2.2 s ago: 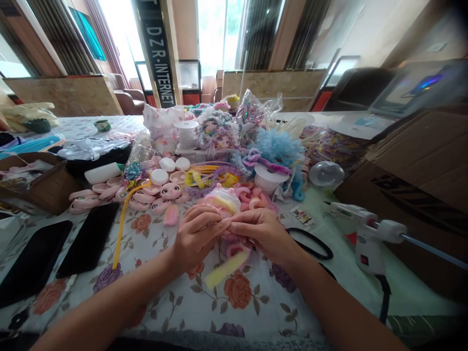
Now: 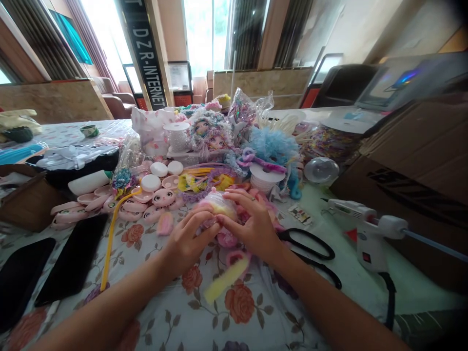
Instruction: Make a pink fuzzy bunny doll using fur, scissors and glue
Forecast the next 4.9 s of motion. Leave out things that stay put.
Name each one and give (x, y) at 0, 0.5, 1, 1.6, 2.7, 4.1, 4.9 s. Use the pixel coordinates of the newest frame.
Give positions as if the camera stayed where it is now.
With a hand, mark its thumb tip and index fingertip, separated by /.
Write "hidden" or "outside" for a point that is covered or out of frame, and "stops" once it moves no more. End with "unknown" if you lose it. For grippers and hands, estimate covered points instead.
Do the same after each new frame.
left hand: (215, 231)/(223, 226) (212, 228)/(222, 218) (210, 227)/(219, 224) (212, 228)/(222, 226) (212, 228)/(220, 224) (212, 228)/(223, 221) (213, 225)/(212, 208)
right hand: (220, 214)/(221, 197) (222, 208)/(218, 196) (223, 209)/(218, 196) (219, 212)/(220, 198) (218, 213)/(219, 198) (222, 211)/(220, 196) (223, 206)/(220, 195)

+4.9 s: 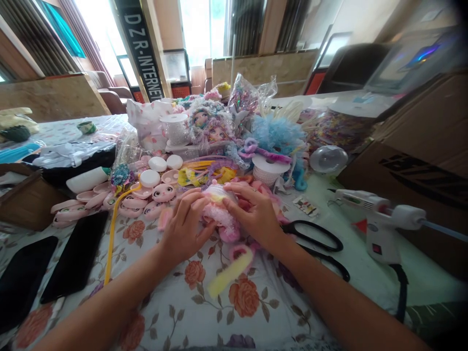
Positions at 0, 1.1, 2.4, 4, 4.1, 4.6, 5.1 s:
pink fuzzy bunny doll: (218, 207) (201, 220) (207, 218) (211, 218) (211, 217) stops
black-handled scissors: (303, 242) (303, 242) (303, 242) hidden (288, 250) (261, 238) (261, 235)
left hand: (215, 220)/(213, 203) (203, 244)/(218, 243) (204, 241)/(219, 233) (204, 239)/(218, 237) stops
right hand: (225, 200)/(222, 189) (212, 220)/(204, 208) (218, 231)/(208, 203) unknown

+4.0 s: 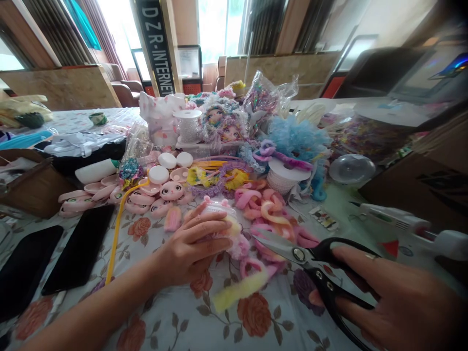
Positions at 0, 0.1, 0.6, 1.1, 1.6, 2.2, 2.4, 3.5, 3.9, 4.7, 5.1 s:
black-handled scissors: hidden (307, 267) (279, 252) (277, 248) (277, 246) (274, 245) (273, 244) (270, 242) (276, 247) (319, 246) (324, 247)
left hand: (214, 246)/(231, 246) (215, 246)/(231, 246) (214, 248)/(229, 248) (214, 245)/(229, 246) (214, 246)/(230, 247) (214, 247)/(229, 246) (214, 247)/(230, 247) (214, 246)/(230, 246) (213, 244)/(232, 246) (217, 241)/(213, 222) (216, 242)/(219, 208)

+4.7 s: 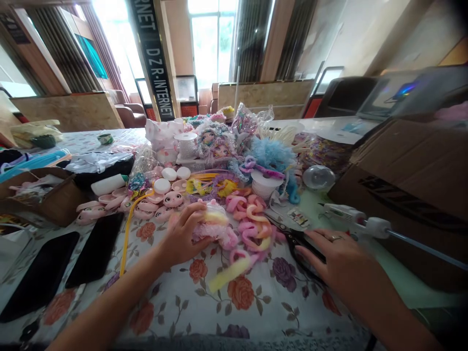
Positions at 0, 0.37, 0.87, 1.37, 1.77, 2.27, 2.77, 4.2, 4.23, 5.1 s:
pink fuzzy bunny doll: (214, 223) (213, 223) (214, 218) (213, 217) (214, 217) (213, 216) (215, 214) (197, 235) stops
short pink fur ear piece: (173, 219) (173, 219) (173, 219) (173, 219) (173, 219) (173, 219) (173, 219) (171, 207) (172, 207) (180, 224)
left hand: (211, 235)/(208, 219) (210, 236)/(211, 208) (210, 233)/(214, 210) (211, 233)/(214, 210) (211, 233)/(216, 214) (212, 230)/(205, 207) (211, 215)/(210, 209) (176, 202)/(175, 205) (177, 202)/(175, 204) (186, 243)/(186, 236)
right hand: (297, 243)/(300, 236) (226, 237)/(214, 226) (229, 237)/(221, 217) (229, 233)/(223, 217) (228, 226)/(223, 218) (226, 224)/(224, 216) (223, 217)/(225, 209) (220, 246)/(218, 256) (220, 248)/(218, 257) (243, 229)/(239, 213)

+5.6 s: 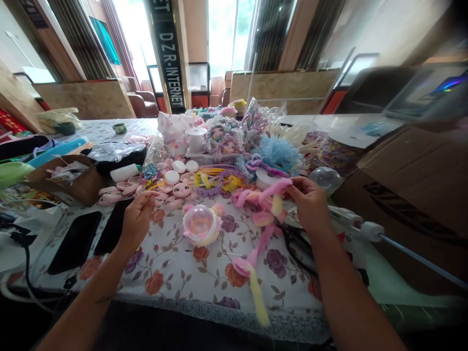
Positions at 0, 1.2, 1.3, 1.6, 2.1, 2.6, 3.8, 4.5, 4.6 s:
pink fuzzy bunny doll: (200, 224) (200, 224) (200, 224) (200, 224) (200, 224) (200, 224) (218, 219) (218, 196) (218, 196)
long pink and yellow fur strand: (263, 202) (276, 192) (278, 190) (274, 197) (275, 208) stops
short pink fur ear piece: (151, 197) (180, 202) (179, 202) (188, 209) (170, 221) (173, 205) (196, 224) (204, 180) (200, 181)
short pink fur ear piece: (262, 218) (262, 218) (262, 218) (262, 218) (263, 225) (244, 218) (250, 242) (238, 208) (237, 207)
left hand: (156, 197)/(159, 195) (179, 206)/(185, 205) (177, 206)/(182, 205) (186, 219)/(192, 213) (165, 204)/(178, 203) (175, 205)/(177, 196) (196, 219)/(202, 224) (209, 172)/(209, 181) (201, 173)/(201, 182)
right hand: (283, 183)/(285, 182) (291, 174)/(290, 176) (297, 166)/(296, 169) (284, 178)/(281, 174) (268, 231)/(264, 225) (248, 218)/(246, 212) (241, 235)/(234, 226) (230, 202)/(231, 204) (230, 203)/(231, 205)

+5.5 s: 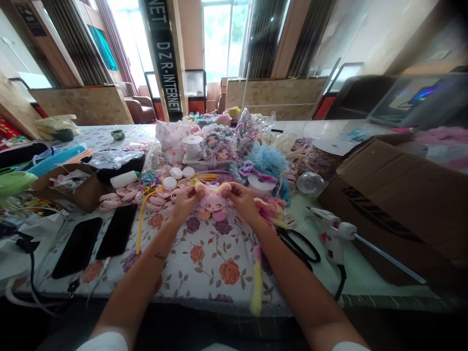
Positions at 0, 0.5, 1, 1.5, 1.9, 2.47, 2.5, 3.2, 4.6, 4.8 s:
pink fuzzy bunny doll: (213, 204) (212, 204) (212, 204) (212, 205) (212, 215) (215, 208) (215, 209) (214, 213) (212, 206) (212, 207)
short pink fur ear piece: (200, 189) (200, 188) (199, 189) (201, 189) (199, 196) (204, 190) (204, 190) (203, 195) (210, 204) (209, 207)
short pink fur ear piece: (225, 189) (224, 188) (224, 189) (224, 189) (224, 194) (226, 190) (226, 190) (226, 195) (219, 216) (220, 216)
left hand: (205, 191)/(205, 192) (205, 192)/(205, 196) (204, 194)/(204, 196) (206, 194)/(204, 196) (205, 199)/(207, 198) (210, 194)/(209, 195) (210, 195)/(209, 196) (208, 201)/(209, 199) (217, 211)/(219, 208) (214, 211)/(214, 210)
right hand: (222, 190)/(223, 188) (221, 191)/(221, 194) (220, 193)/(220, 196) (220, 192)/(219, 194) (220, 197)/(217, 198) (222, 193)/(221, 195) (223, 194)/(221, 195) (222, 200)/(221, 198) (219, 209)/(214, 200) (231, 199)/(225, 191)

